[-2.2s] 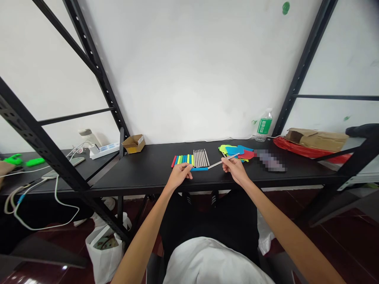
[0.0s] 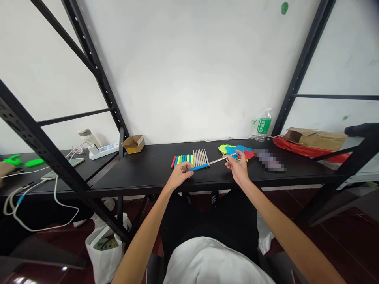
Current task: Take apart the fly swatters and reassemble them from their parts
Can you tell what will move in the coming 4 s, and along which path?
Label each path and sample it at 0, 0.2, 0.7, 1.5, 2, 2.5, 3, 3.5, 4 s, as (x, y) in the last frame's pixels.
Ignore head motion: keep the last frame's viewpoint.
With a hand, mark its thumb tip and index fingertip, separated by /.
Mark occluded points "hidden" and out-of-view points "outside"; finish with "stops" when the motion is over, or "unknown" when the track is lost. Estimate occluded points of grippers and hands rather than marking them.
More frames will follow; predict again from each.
blue swatter handle: (199, 167) (199, 169) (201, 172) (201, 169) (199, 167) (197, 166) (191, 162) (189, 166) (189, 169)
metal telescopic rod: (222, 159) (222, 159) (222, 160) (222, 159) (222, 159) (221, 159) (215, 160) (211, 163) (209, 165)
left hand: (194, 173)/(193, 169) (195, 174)/(193, 171) (198, 179)/(194, 177) (196, 169)/(196, 171) (192, 164)/(196, 168) (191, 164)/(192, 165) (185, 161)/(185, 160) (187, 161)/(188, 162) (190, 163)/(191, 166)
right hand: (228, 155)/(235, 151) (228, 155)/(234, 151) (229, 155)/(234, 150) (227, 155)/(232, 153) (226, 156)/(229, 154) (228, 155)/(227, 153) (223, 157)/(222, 165) (219, 161)/(218, 163) (217, 164)/(217, 168)

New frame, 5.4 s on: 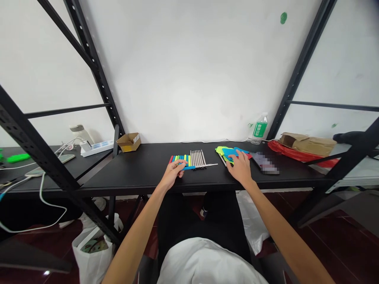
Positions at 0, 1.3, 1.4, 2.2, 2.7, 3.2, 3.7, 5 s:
blue mesh swatter head: (232, 151) (235, 151) (236, 151) (254, 144) (230, 163) (248, 155) (248, 149) (233, 154)
right hand: (229, 162)/(229, 157) (227, 161)/(232, 154) (230, 159)/(234, 150) (264, 142)/(275, 124) (231, 164)/(228, 156) (247, 156)/(248, 149) (250, 144)/(251, 141) (234, 150)/(235, 149)

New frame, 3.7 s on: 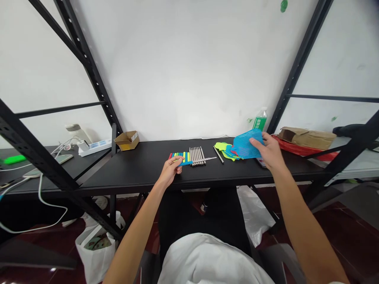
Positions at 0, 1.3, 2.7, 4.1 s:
blue mesh swatter head: (248, 144) (232, 150) stops
right hand: (249, 140)/(251, 136) (233, 146)/(234, 144) (233, 148)/(235, 140) (235, 146)/(237, 140)

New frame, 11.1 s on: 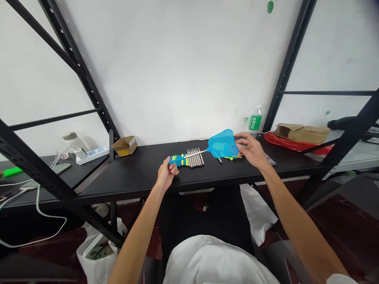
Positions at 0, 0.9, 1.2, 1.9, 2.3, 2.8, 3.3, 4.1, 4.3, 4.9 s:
blue mesh swatter head: (223, 144) (224, 147) (225, 150) (225, 151) (223, 147) (224, 147) (225, 150) (222, 146) (223, 146) (217, 137)
right hand: (237, 145)/(235, 137) (236, 145)/(235, 146) (233, 147)/(232, 141) (236, 146)/(231, 143) (233, 148)/(232, 151) (236, 146)/(235, 131) (237, 146)/(232, 143) (236, 144)/(232, 138) (239, 144)/(237, 132) (240, 143)/(232, 139)

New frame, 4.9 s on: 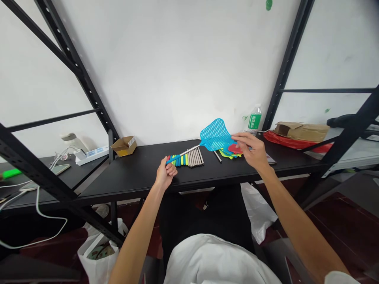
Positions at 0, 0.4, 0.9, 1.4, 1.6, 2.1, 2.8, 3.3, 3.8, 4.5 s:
blue swatter handle: (173, 159) (175, 162) (175, 161) (175, 161) (176, 161) (177, 161) (178, 161) (180, 171) stops
metal telescopic rod: (190, 150) (194, 157) (194, 156) (194, 155) (194, 154) (196, 154) (198, 153) (197, 163) (197, 164) (199, 167)
blue mesh swatter head: (216, 136) (224, 148) (224, 149) (221, 147) (222, 147) (223, 147) (226, 144) (225, 148) (224, 152) (225, 154)
left hand: (168, 156)/(166, 169) (170, 156)/(167, 170) (169, 156)/(166, 170) (169, 155)/(166, 170) (170, 156)/(167, 170) (172, 157)/(171, 169) (176, 159)/(176, 165) (186, 167)/(189, 171) (186, 170)/(185, 176) (187, 171)/(188, 179)
right hand: (239, 142)/(231, 138) (238, 143)/(235, 134) (237, 145)/(232, 141) (232, 148)/(235, 154) (232, 147)/(232, 150) (233, 145)/(234, 152) (235, 146)/(228, 136) (234, 150)/(223, 142) (236, 152)/(222, 148) (226, 156)/(227, 159)

